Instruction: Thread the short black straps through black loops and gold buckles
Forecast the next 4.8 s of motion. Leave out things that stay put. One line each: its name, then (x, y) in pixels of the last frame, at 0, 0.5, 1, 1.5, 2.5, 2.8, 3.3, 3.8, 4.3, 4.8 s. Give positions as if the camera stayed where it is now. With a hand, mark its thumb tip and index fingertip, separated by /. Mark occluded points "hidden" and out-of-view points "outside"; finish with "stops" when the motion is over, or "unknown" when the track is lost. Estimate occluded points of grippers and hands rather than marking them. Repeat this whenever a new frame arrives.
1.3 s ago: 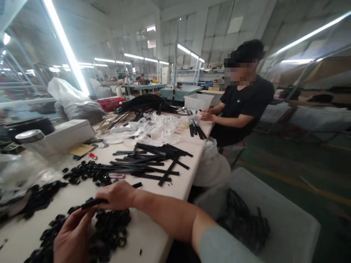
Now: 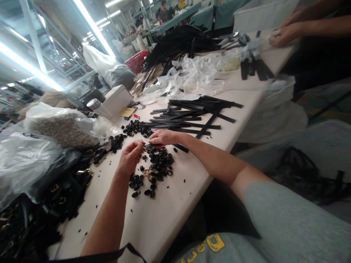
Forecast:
short black strap: (166, 142) (160, 142) (149, 150) (148, 154) (147, 152) (149, 152) (143, 151) stops
gold buckle: (144, 145) (147, 139) (143, 150) (141, 155) (145, 152) (143, 152) (139, 152) (138, 152) (141, 154) (142, 154)
left hand: (142, 146)/(141, 147) (139, 136)/(141, 138) (146, 152)/(142, 151) (139, 157)/(136, 157) (145, 156)/(144, 154) (141, 155)/(140, 155) (138, 155)/(136, 155) (140, 155)/(139, 153) (143, 156)/(142, 156) (141, 155)/(143, 155)
right hand: (150, 144)/(157, 147) (147, 138)/(153, 143) (145, 152)/(150, 154) (146, 158)/(147, 161) (147, 156)/(153, 156) (146, 156)/(150, 155) (149, 151)/(152, 154) stops

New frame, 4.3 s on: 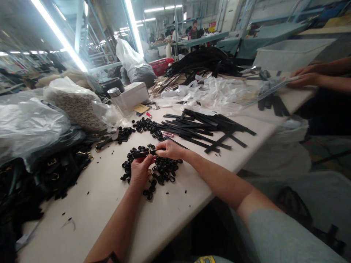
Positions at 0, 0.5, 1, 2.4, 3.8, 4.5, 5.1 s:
short black strap: (151, 152) (152, 152) (153, 152) (158, 150) (152, 137) (157, 124) (158, 130)
gold buckle: (150, 152) (150, 152) (151, 152) (155, 151) (156, 148) (165, 137) (163, 141)
right hand: (158, 153)/(161, 156) (159, 153)/(159, 157) (154, 153)/(155, 155) (157, 151)/(163, 154) (155, 143)/(157, 147) (163, 132)/(164, 134) (159, 136)/(162, 139)

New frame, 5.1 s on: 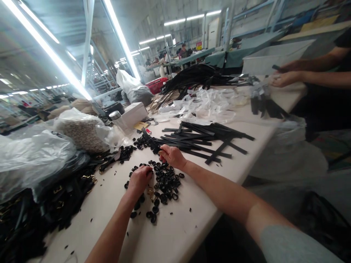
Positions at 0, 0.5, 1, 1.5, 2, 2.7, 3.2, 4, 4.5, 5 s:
short black strap: (156, 147) (150, 158) (148, 163) (149, 164) (147, 162) (139, 167) (139, 166) (132, 167) hidden hidden
gold buckle: (162, 157) (155, 167) (155, 168) (155, 169) (155, 169) (147, 165) (150, 165) (146, 171) hidden hidden
small black loop: (150, 172) (145, 166) (148, 166) (151, 166) (151, 165) (142, 167) (144, 167) (140, 169) hidden hidden
left hand: (151, 173)/(154, 171) (146, 166)/(145, 164) (146, 168)/(144, 166) (151, 170)/(149, 167) (154, 171)/(151, 168) (146, 168)/(145, 166) (149, 167)/(148, 165) (142, 167)/(146, 168) (41, 219)/(43, 219) (70, 209)/(70, 206)
right hand: (157, 152)/(160, 155) (153, 163)/(155, 166) (153, 167)/(156, 169) (154, 170)/(156, 173) (152, 171)/(153, 171) (152, 171)/(152, 172) (152, 170)/(151, 172) (158, 154)/(157, 149) (160, 152)/(160, 150) (169, 148)/(170, 149)

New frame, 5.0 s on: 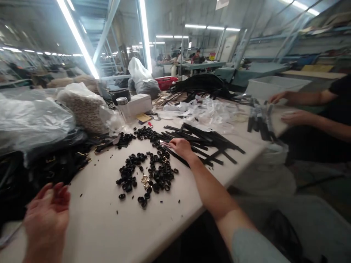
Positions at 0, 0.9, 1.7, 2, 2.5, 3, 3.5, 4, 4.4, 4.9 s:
short black strap: (178, 156) (163, 151) (157, 158) (154, 147) (173, 142) (157, 159) stops
small black loop: hidden (147, 157) (147, 162) (142, 156) (148, 165) (145, 158) stops
left hand: (70, 179)/(69, 177) (147, 162)/(142, 155) (146, 161)/(145, 158) (141, 160)/(138, 159) (147, 162)/(145, 160) (143, 160)/(142, 156) (144, 160)/(142, 155) (147, 162)/(142, 156) (144, 160)/(142, 155) (143, 160)/(142, 155)
right hand: (170, 144)/(170, 145) (163, 153)/(161, 152) (158, 162)/(155, 160) (158, 151)/(160, 155) (164, 141)/(160, 144) (158, 158)/(161, 164) (154, 163)/(153, 159) stops

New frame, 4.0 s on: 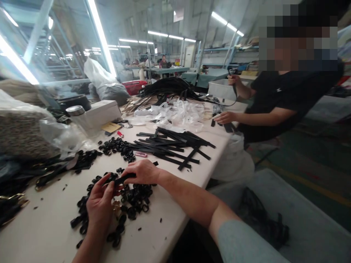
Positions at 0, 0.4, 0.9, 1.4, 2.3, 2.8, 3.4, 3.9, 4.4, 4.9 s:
short black strap: (125, 178) (125, 177) (125, 178) (124, 177) (125, 177) (126, 178) (138, 159) (131, 166) (132, 167) (139, 160)
small black loop: (114, 178) (112, 178) (112, 179) (117, 179) (113, 179) (120, 182) (131, 160) (122, 171) (124, 169) hidden
left hand: (115, 183)/(109, 176) (111, 182)/(109, 175) (109, 182)/(109, 175) (116, 182)/(116, 180) (114, 183)/(110, 175) (123, 184)/(121, 181) (123, 189)/(122, 191) (123, 166)/(118, 166) (124, 165)/(119, 157) (115, 208)/(119, 207)
right hand: (124, 183)/(123, 177) (124, 182)/(123, 178) (125, 183)/(123, 179) (125, 177)/(131, 178) (125, 181)/(125, 179) (126, 181)/(127, 182) (134, 162)/(136, 162) (126, 172)/(125, 168) (127, 170)/(128, 167) (132, 164)/(134, 164)

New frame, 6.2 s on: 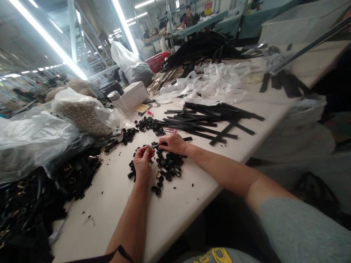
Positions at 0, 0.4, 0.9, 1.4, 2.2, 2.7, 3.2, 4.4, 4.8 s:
short black strap: (172, 142) (170, 142) (170, 144) (170, 144) (169, 143) (167, 143) (162, 146) stops

